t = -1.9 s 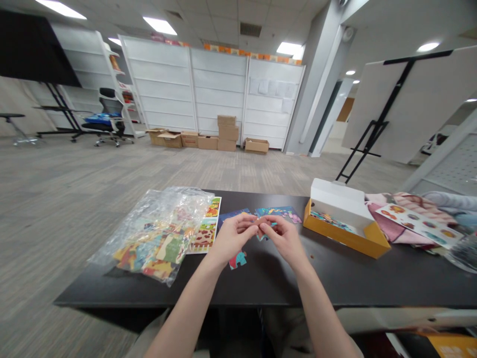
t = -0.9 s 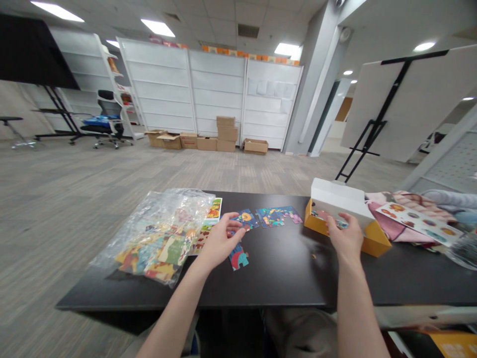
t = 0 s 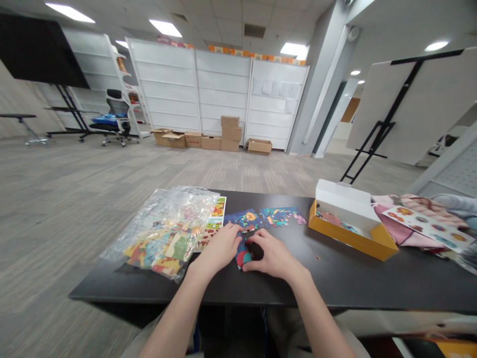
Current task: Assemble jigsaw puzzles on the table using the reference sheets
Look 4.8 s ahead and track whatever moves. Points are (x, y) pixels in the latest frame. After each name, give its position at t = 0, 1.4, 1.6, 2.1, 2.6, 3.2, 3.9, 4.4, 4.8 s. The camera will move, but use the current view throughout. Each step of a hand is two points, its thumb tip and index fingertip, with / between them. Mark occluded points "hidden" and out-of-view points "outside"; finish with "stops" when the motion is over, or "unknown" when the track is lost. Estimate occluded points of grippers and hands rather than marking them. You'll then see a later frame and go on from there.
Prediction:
red, teal and navy puzzle pieces: (244, 257) (261, 248) (261, 248) (261, 247) (260, 247) (263, 245) (257, 240) (259, 229) (268, 226)
left hand: (239, 237)/(244, 233) (245, 248)/(248, 239) (245, 247)/(248, 242) (245, 248)/(245, 242) (241, 240)/(243, 237) (255, 247)/(266, 240) (260, 254)/(261, 236) (262, 241)/(261, 219) (265, 238)/(270, 215)
right hand: (243, 271)/(246, 247) (267, 253)/(267, 245) (267, 253)/(266, 245) (267, 252)/(266, 245) (267, 252)/(265, 245) (261, 253)/(264, 244) (262, 243)/(266, 239) (265, 226)/(269, 227) (273, 225)/(276, 222)

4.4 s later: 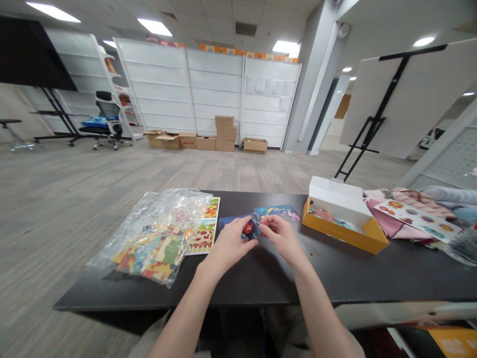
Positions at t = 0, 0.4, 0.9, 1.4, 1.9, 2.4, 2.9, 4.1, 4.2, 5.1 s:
red, teal and navy puzzle pieces: (250, 229) (259, 226) (342, 207) hidden hidden hidden hidden hidden hidden hidden
blue puzzle piece with orange ring: (247, 221) (248, 222) (249, 222) (249, 223) (249, 222) (250, 228) (246, 231) stops
dark blue puzzle edge section: (227, 223) (227, 223) (230, 225) (233, 227) (229, 223) (235, 234) (236, 251) (233, 264) (234, 264) (224, 252)
left hand: (255, 240)/(254, 219) (258, 238)/(262, 214) (242, 232)/(244, 217) (237, 242)/(236, 230) (252, 247)/(251, 236) (235, 237)/(236, 227) (238, 247)/(230, 234) (241, 244)/(246, 224) (240, 241)/(248, 225) (261, 255)/(256, 236)
right hand: (257, 225)/(262, 226) (265, 224)/(269, 221) (345, 213)/(350, 214) unknown

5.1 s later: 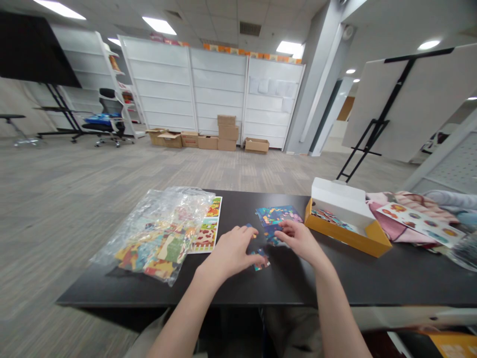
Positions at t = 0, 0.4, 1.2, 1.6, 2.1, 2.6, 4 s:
multicolored dark puzzle pieces: (261, 261) (261, 258) (266, 234) (267, 232) (322, 208) hidden hidden
dark blue puzzle edge section: (226, 252) (222, 246) (222, 246) (222, 246) (228, 253) (235, 260) (246, 251)
left hand: (263, 255)/(258, 236) (263, 264)/(264, 251) (270, 241)/(269, 232) (267, 239)/(270, 232) (262, 236)/(263, 225) (239, 243)/(236, 227) (241, 258)/(238, 240)
right hand: (273, 233)/(275, 231) (279, 234)/(282, 228) (269, 225)/(269, 222) (272, 228)/(271, 225) (325, 212)/(324, 209) (325, 216)/(336, 211) (252, 262)/(249, 251)

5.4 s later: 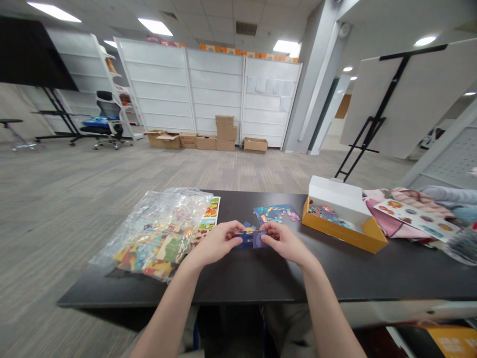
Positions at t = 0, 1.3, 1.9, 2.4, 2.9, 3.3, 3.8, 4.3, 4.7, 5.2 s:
blue puzzle piece with orange ring: (249, 228) (250, 230) (247, 237) (254, 264) stops
dark blue puzzle edge section: (252, 240) (332, 214) hidden hidden hidden hidden hidden hidden hidden hidden
blue and pink puzzle section: (288, 213) (288, 213) (288, 212) (273, 223) (274, 223) (272, 223) (273, 221) (270, 217) (263, 224) (263, 229)
blue and teal puzzle section: (266, 214) (266, 214) (266, 214) (249, 230) (254, 233) (252, 235) (252, 234) (251, 236) (249, 242) (249, 242)
left hand: (243, 240)/(246, 236) (250, 241)/(247, 232) (245, 240)/(247, 231) (251, 270)/(255, 259) (247, 243)/(244, 233) (244, 245)/(244, 235) (244, 246)/(245, 237) (247, 233)/(245, 219) (251, 225)/(252, 218) (249, 222)/(252, 219)
right hand: (260, 237)/(260, 234) (326, 213)/(335, 211) (268, 232)/(269, 221) (264, 244)/(258, 242) (278, 231)/(281, 229) (272, 227)/(280, 226) (277, 220)/(279, 222) (275, 218)/(280, 221) (268, 221)/(272, 225) (265, 224)/(269, 227)

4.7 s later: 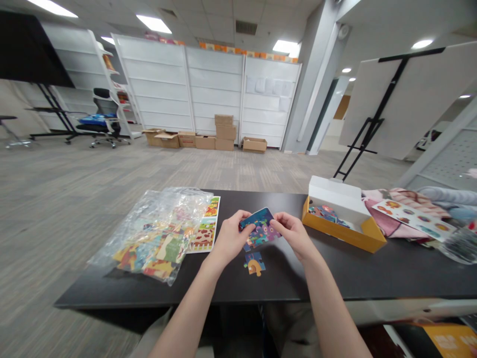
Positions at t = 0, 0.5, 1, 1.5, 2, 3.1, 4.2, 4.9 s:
blue puzzle piece with orange ring: (254, 265) (254, 265) (254, 265) (254, 265) (254, 265) (256, 265) (262, 232) (326, 211)
blue and pink puzzle section: (265, 224) (265, 229) (260, 235) (261, 234) (262, 232) (273, 229) (267, 230) hidden
left hand: (252, 225)/(253, 218) (250, 222)/(253, 219) (253, 223)/(253, 218) (255, 222)/(251, 220) (253, 223)/(252, 221) (253, 269)/(257, 255) (263, 233)/(264, 231) (253, 233)/(254, 225)
right hand: (270, 221)/(273, 225) (266, 224)/(270, 227) (260, 232)/(262, 228) (263, 231)/(264, 229) (267, 225)/(267, 224) (274, 224)/(279, 224) (270, 230)/(265, 227) (330, 211)/(335, 210)

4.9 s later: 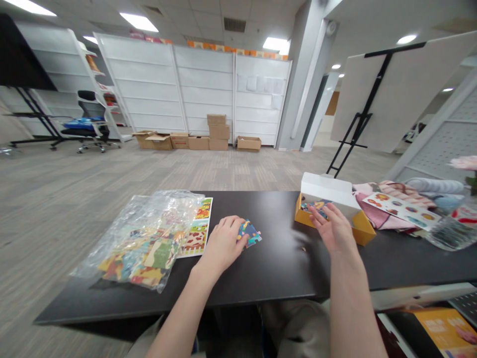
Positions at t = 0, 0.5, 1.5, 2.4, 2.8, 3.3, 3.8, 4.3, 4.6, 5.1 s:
blue and teal puzzle section: (250, 234) (248, 235) (251, 243) (241, 222) (244, 221) (238, 230) (251, 242) (257, 237) (252, 232) (238, 235)
left hand: (245, 234)/(246, 225) (245, 248)/(240, 228) (246, 253)/(253, 227) (236, 219)/(233, 215) (236, 217)/(233, 214) (236, 228)/(236, 216) (246, 244)/(245, 230) (253, 242)/(253, 230) (248, 228)/(246, 225) (239, 230)/(236, 223)

